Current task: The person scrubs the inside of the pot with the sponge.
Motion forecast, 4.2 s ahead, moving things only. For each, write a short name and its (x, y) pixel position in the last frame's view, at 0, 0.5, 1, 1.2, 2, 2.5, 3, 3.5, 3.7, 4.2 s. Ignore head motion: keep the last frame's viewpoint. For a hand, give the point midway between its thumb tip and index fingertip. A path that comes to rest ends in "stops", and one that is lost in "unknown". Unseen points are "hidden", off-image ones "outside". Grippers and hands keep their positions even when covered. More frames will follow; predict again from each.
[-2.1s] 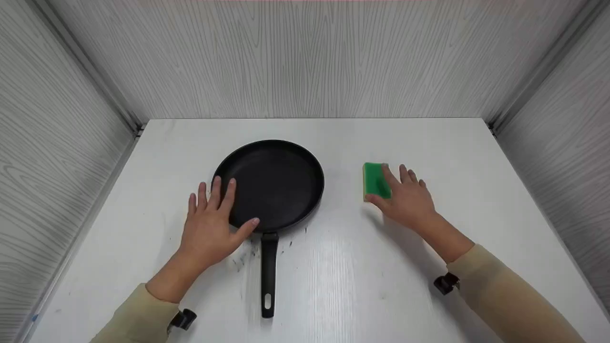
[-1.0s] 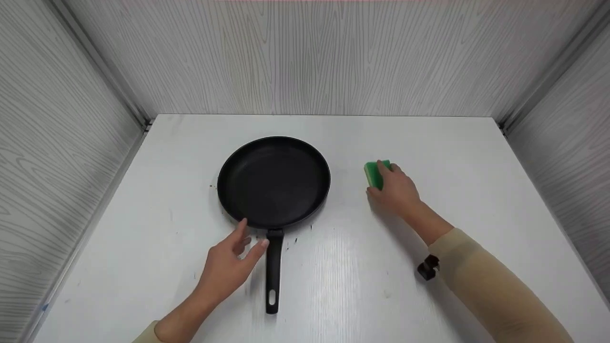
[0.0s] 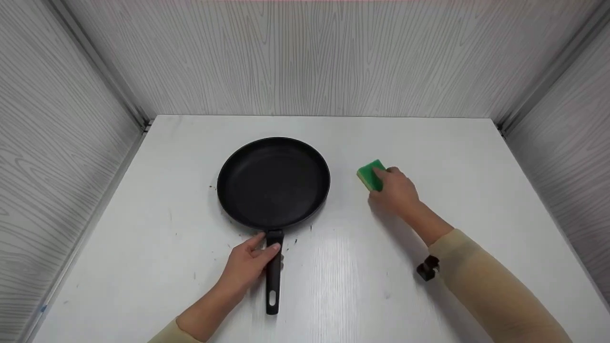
green and yellow sponge: (374, 176) (342, 174) (322, 185) (318, 189) (308, 204) (300, 210) (292, 215) (282, 219) (278, 220) (269, 222)
right hand: (369, 174) (339, 174) (320, 184) (316, 188) (306, 200) (301, 205) (295, 211) (286, 214) (282, 216) (271, 217)

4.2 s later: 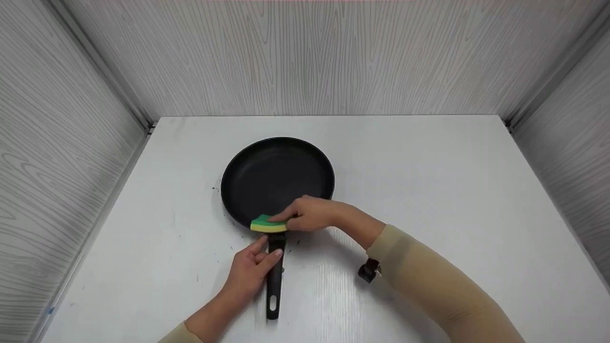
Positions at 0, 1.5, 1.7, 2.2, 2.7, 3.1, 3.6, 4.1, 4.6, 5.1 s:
green and yellow sponge: (271, 223) (240, 209) (237, 207) (234, 198) (234, 193) (236, 190) (241, 182) (243, 175) (246, 167) (259, 156)
right hand: (274, 219) (242, 208) (239, 204) (236, 196) (236, 191) (238, 190) (240, 186) (241, 176) (245, 167) (257, 159)

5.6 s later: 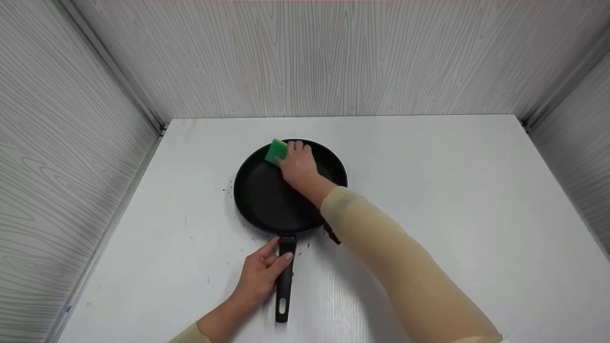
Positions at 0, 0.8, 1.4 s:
green and yellow sponge: (279, 153) (297, 150) (311, 152)
right hand: (277, 156) (294, 152) (311, 155)

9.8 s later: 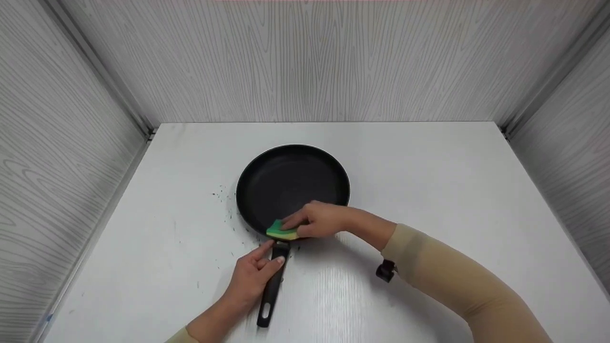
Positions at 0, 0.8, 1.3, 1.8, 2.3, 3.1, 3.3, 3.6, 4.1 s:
green and yellow sponge: (285, 230) (271, 226) (259, 218) (255, 207) (256, 198) (264, 182) (268, 178) (276, 174) (287, 170)
right hand: (285, 226) (272, 222) (262, 214) (255, 206) (255, 199) (261, 184) (265, 181) (272, 176) (282, 172)

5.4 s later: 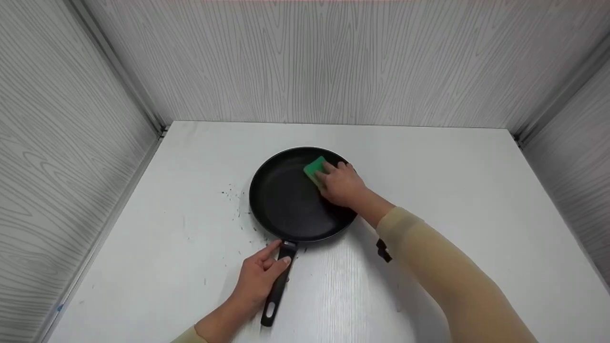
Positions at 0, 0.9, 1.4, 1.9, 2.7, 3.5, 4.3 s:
green and yellow sponge: (319, 172) (329, 178) (332, 185) (331, 191) (327, 205) (318, 213) (308, 219)
right hand: (314, 175) (326, 180) (328, 186) (328, 194) (324, 208) (316, 219) (308, 225)

